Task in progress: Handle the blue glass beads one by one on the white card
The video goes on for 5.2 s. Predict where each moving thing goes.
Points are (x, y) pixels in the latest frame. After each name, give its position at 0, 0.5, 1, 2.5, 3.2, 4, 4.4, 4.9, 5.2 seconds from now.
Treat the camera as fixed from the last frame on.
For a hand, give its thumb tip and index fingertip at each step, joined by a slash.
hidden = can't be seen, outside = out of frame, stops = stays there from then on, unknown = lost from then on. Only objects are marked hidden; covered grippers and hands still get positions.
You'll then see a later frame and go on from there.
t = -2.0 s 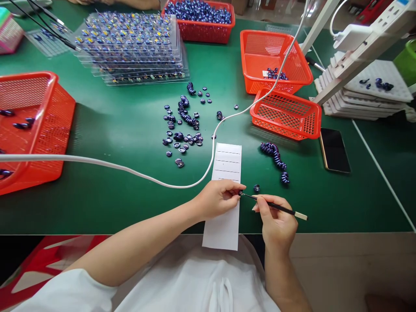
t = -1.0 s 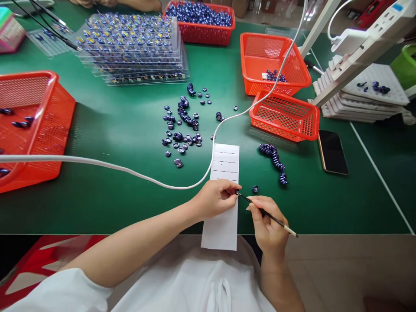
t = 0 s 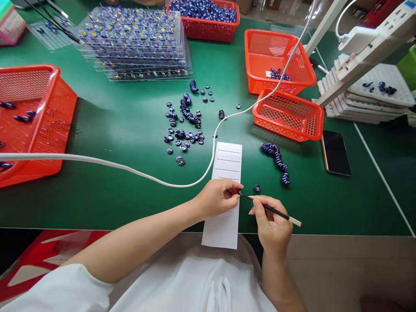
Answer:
black tweezers with cream end: (271, 209) (273, 209) (302, 214) (247, 189) (265, 197) (256, 205) (256, 205) (271, 208) (277, 206)
white lined card: (224, 197) (224, 197) (224, 197) (224, 197) (239, 207) (238, 211) stops
blue glass bead: hidden hidden hidden hidden hidden (218, 189) (219, 189) (221, 189) (239, 196)
left hand: (237, 197)/(244, 190) (238, 197)/(245, 191) (203, 163)/(209, 145) (208, 187)/(214, 185) (232, 233)/(239, 226) (218, 195)/(229, 197) (218, 196)/(229, 198) (222, 193)/(227, 188) (243, 202)/(240, 197)
right hand: (256, 202)/(255, 199) (259, 201)/(258, 198) (292, 203)/(292, 203) (233, 187)/(236, 186) (252, 196)/(254, 194) (242, 202)/(244, 203) (241, 202)/(243, 203) (258, 202)/(259, 203) (272, 202)/(274, 203)

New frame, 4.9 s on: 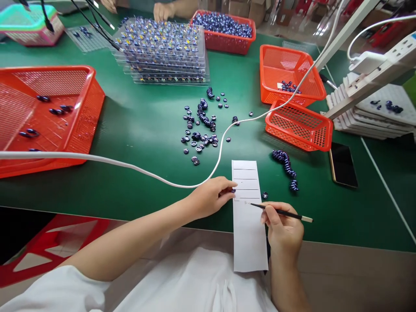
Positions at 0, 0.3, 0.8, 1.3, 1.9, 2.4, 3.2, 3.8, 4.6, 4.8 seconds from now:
blue glass bead: (233, 190) (251, 197) (254, 199) (249, 197) stops
left hand: (234, 194)/(238, 189) (255, 204)/(252, 199) (259, 207)/(254, 199) (251, 202)/(257, 195) (249, 200)/(255, 193) stops
right hand: (268, 205)/(269, 206) (283, 205)/(284, 206) (278, 204)/(278, 204) (270, 203)/(272, 202) (272, 207)/(274, 206) (269, 208)/(271, 206) (269, 208)/(270, 206) (265, 210)/(267, 207) (266, 206)/(264, 205) (268, 207)/(267, 206)

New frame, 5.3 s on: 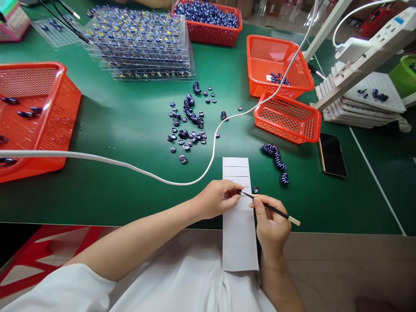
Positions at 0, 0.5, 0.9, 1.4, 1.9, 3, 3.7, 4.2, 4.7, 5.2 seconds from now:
black tweezers with cream end: (270, 207) (295, 209) (301, 212) (295, 208) (281, 200) (281, 202) (293, 207) (287, 206) (281, 209) (278, 207)
blue glass bead: (255, 190) (255, 190) (253, 189) (250, 187) hidden hidden (249, 187) (246, 191) (244, 192) (243, 193)
left hand: (238, 197)/(245, 191) (196, 161)/(202, 147) (256, 197)/(254, 191) (250, 188)/(252, 186) (235, 201)/(245, 196) (237, 201)/(246, 194) (251, 191)/(252, 189) (247, 196)/(250, 185) (241, 197)/(251, 185) (240, 197)/(252, 186)
right hand: (257, 201)/(257, 199) (284, 200)/(285, 202) (292, 201)/(294, 203) (283, 199)/(284, 199) (266, 195)/(266, 196) (267, 195)/(266, 196) (282, 198)/(283, 200) (275, 198)/(277, 200) (266, 202)/(267, 201) (263, 201)/(264, 200)

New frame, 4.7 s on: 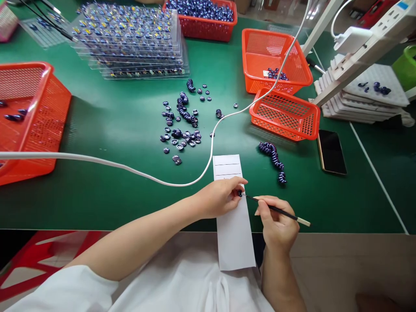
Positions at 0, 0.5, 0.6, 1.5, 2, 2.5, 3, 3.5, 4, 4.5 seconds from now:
black tweezers with cream end: (278, 210) (274, 208) (274, 208) (274, 208) (270, 216) (274, 208) (272, 208) (272, 207) (317, 172) (292, 144)
left hand: (237, 198)/(247, 185) (236, 197)/(248, 186) (235, 198)/(248, 186) (236, 198)/(249, 187) (236, 197)/(249, 185) (236, 197)/(250, 184) (236, 197)/(248, 184) (237, 197)/(249, 183) (180, 149)/(186, 140) (254, 156)/(262, 143)
right hand: (262, 202)/(263, 202) (259, 202)/(260, 201) (258, 202)/(260, 201) (258, 202)/(259, 201) (255, 209)/(254, 205) (260, 202)/(260, 200) (256, 201)/(256, 200) (259, 201)/(258, 199) (314, 165)/(308, 164) (289, 138)/(285, 138)

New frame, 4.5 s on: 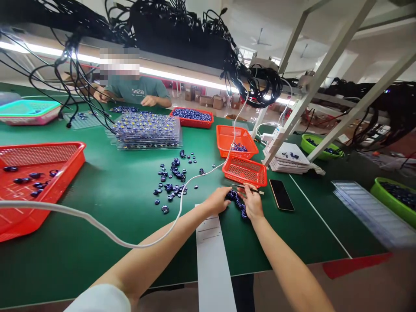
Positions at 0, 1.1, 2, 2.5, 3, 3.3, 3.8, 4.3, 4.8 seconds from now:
black tweezers with cream end: (250, 189) (265, 236) (244, 239) (244, 240) (238, 233) (241, 235) (241, 234) (240, 231) (239, 230)
curved stack of blue beads: (238, 201) (236, 213) stops
left hand: (227, 201)/(232, 190) (226, 232)/(229, 234) (209, 246)/(213, 243) (206, 244)/(208, 248) (210, 232)/(209, 228) (211, 230)/(210, 229) (210, 235)/(212, 226) (211, 236)/(214, 231) (211, 236)/(215, 231)
right hand: (246, 185)/(246, 186) (262, 230)/(260, 229) (238, 234)/(236, 232) (238, 235)/(236, 233) (231, 228)/(231, 228) (233, 230)/(232, 228) (232, 231)/(232, 231) (230, 228)/(230, 231) (229, 229)/(229, 231)

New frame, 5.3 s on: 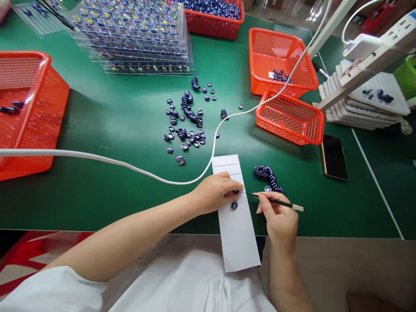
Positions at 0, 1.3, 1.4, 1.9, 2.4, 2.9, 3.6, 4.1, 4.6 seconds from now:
black tweezers with cream end: (275, 201) (282, 204) (283, 209) (276, 211) (271, 209) stops
right hand: (262, 196)/(260, 195) (270, 198)/(269, 198) (271, 201)/(270, 200) (260, 204)/(260, 201) (257, 204)/(257, 199) stops

